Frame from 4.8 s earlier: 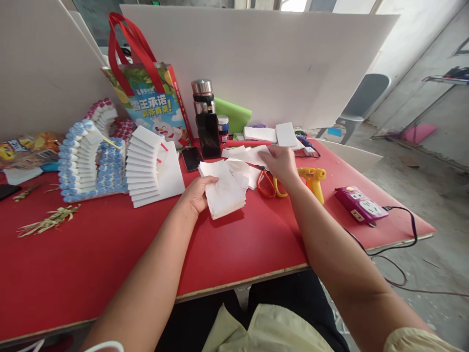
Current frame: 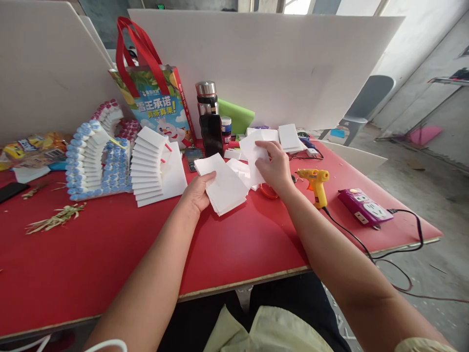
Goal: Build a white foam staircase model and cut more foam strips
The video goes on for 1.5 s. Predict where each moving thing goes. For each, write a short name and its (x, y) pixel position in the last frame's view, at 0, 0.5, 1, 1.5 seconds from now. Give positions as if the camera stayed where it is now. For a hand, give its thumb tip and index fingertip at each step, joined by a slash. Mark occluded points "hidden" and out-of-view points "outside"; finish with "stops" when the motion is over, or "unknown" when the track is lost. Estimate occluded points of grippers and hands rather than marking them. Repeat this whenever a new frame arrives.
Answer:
stack of white sheets: (222, 185) (224, 189) (223, 186) (209, 180)
small white sheet: (253, 154) (225, 173) (220, 174) hidden
left hand: (218, 173)/(221, 169) (224, 169)/(227, 172) (211, 159)/(227, 163) (202, 165)/(207, 162)
right hand: (262, 160)/(256, 144) (224, 190)/(212, 166) (218, 188)/(214, 173) (262, 170)/(248, 161)

